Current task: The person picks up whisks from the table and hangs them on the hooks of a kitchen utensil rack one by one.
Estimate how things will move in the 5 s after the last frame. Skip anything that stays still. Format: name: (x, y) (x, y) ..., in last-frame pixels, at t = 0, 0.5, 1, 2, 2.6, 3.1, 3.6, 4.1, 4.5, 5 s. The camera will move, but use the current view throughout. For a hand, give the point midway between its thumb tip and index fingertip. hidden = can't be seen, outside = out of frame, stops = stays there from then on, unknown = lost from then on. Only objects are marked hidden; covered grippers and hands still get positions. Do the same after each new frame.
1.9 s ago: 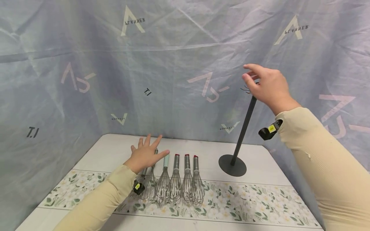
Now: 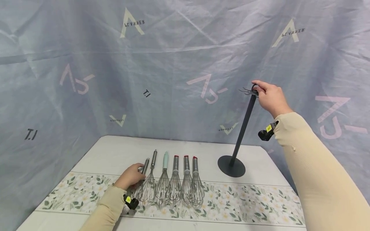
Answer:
small steel whisk: (142, 175) (141, 175) (138, 174) (146, 148) (170, 133) (187, 126) (202, 118) (212, 112) (221, 110) (226, 113)
left hand: (144, 172) (143, 170) (141, 168) (148, 139) (172, 123) (189, 116) (206, 109) (217, 106) (225, 104) (229, 107)

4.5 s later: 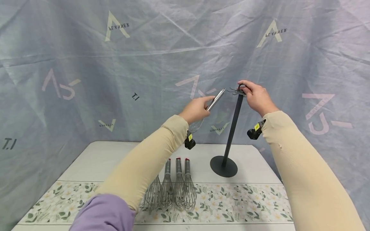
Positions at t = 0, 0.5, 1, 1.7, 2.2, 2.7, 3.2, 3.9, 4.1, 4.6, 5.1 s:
small steel whisk: (207, 110) (213, 113) (216, 117) (220, 117) (223, 116) stops
left hand: (212, 104) (217, 107) (219, 111) (219, 129) (218, 135) (205, 142) (182, 144) (151, 152) (145, 153) (141, 158) (143, 164)

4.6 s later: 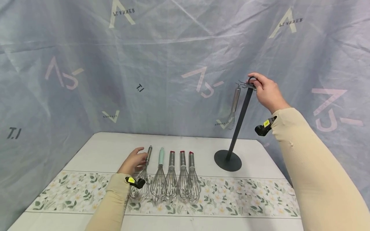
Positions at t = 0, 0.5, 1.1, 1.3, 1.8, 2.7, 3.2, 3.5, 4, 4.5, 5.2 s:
large steel whisk: (145, 172) (146, 172) (144, 171) (144, 170) (146, 168) (146, 167) (156, 154) (161, 146) (171, 137) (183, 127) (204, 115)
left hand: (145, 151) (148, 157) (148, 156) (147, 156) (147, 155) (148, 149) (153, 137) (157, 130) (164, 118) (174, 109) (200, 99)

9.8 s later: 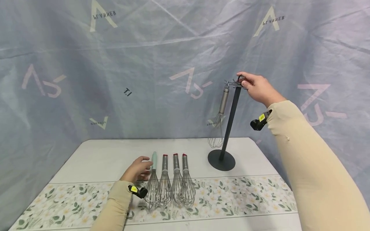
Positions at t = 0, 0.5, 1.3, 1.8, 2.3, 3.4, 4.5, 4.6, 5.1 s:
mint-handled whisk: (153, 177) (154, 178) (154, 178) (153, 176) (152, 171) (163, 138) (194, 116) (196, 117) (206, 115)
left hand: (151, 161) (154, 165) (154, 163) (154, 160) (152, 155) (165, 124) (199, 104) (202, 104) (213, 104)

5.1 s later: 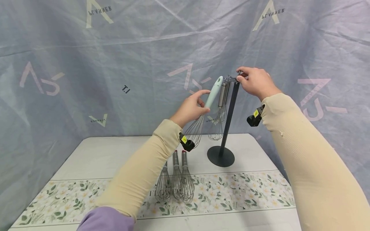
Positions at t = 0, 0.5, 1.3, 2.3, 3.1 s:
mint-handled whisk: (205, 112) (210, 113) (218, 114) stops
left hand: (212, 100) (216, 101) (221, 103) (219, 125) (200, 140)

